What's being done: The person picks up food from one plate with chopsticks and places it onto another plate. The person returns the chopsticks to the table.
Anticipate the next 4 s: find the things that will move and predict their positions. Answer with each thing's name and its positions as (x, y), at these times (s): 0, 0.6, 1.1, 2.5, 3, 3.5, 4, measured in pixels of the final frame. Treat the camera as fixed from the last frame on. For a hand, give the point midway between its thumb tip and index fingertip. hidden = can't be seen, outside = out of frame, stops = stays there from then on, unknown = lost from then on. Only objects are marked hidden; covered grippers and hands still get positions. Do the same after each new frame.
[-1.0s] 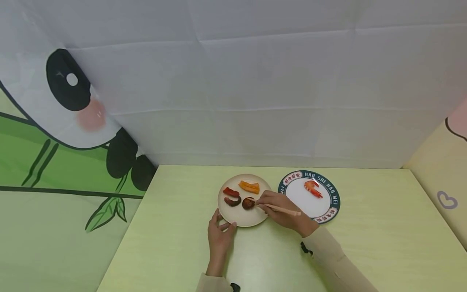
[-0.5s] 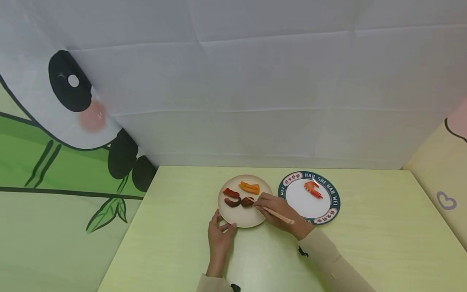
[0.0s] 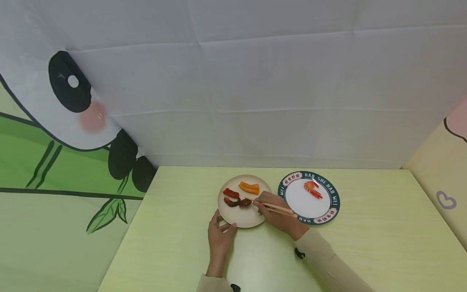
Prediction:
wooden chopsticks: (274, 208) (269, 215) (266, 218) (266, 209) (272, 211) (289, 208) (304, 209)
round brown mushroom: (245, 203) (239, 214) (236, 214) (231, 216) (234, 213) (246, 205) (258, 200)
right hand: (246, 205) (244, 213) (240, 218) (243, 206) (251, 204) (266, 200) (281, 198)

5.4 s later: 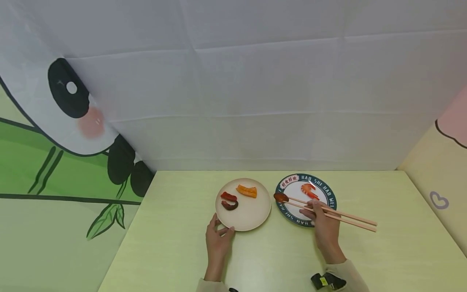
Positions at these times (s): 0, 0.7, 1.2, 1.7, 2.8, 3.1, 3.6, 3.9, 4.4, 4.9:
wooden chopsticks: (328, 213) (337, 214) (342, 214) (344, 215) (352, 218) (356, 219) (361, 220) (364, 221) (369, 222) (372, 222)
round brown mushroom: (281, 198) (290, 196) (295, 196) (298, 197) (305, 197) (307, 197) (312, 198) (314, 199) (319, 200) (322, 201)
right hand: (303, 200) (312, 198) (317, 198) (319, 198) (327, 200) (329, 201) (334, 202) (337, 203) (341, 204) (344, 204)

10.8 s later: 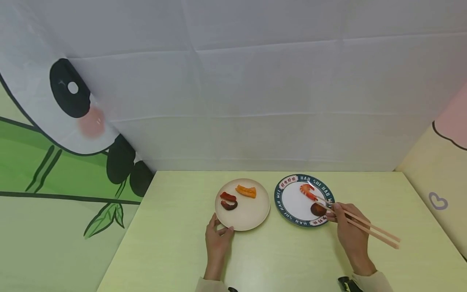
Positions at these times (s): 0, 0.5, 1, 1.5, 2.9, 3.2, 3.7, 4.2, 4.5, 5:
wooden chopsticks: (355, 221) (338, 217) (324, 215) (317, 214) (292, 208) (287, 205) (284, 200) (282, 198) (281, 198) (279, 196)
right hand: (326, 202) (308, 201) (296, 200) (289, 199) (268, 197) (263, 194) (260, 191) stops

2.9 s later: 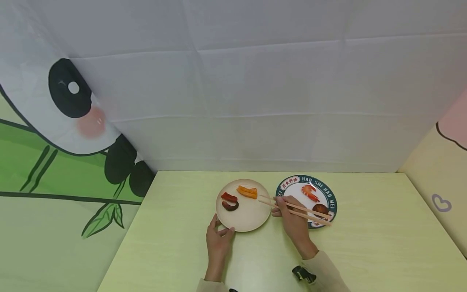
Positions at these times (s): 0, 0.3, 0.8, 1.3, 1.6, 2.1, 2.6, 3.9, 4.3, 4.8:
wooden chopsticks: (293, 209) (289, 206) (285, 201) (284, 199) (282, 199) (280, 197) (275, 203) (271, 200) (266, 214) (281, 202)
right hand: (269, 197) (264, 195) (261, 192) (260, 192) (259, 192) (258, 192) (251, 198) (245, 197) (242, 210) (255, 200)

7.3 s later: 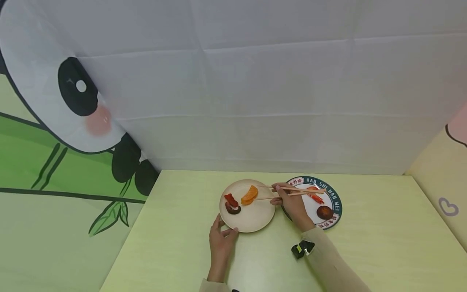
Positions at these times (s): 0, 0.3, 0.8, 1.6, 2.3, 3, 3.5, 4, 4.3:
wooden chopsticks: (290, 191) (288, 190) (288, 190) (289, 197) (291, 202) (289, 206) stops
right hand: (267, 186) (265, 184) (265, 185) (267, 191) (267, 194) stops

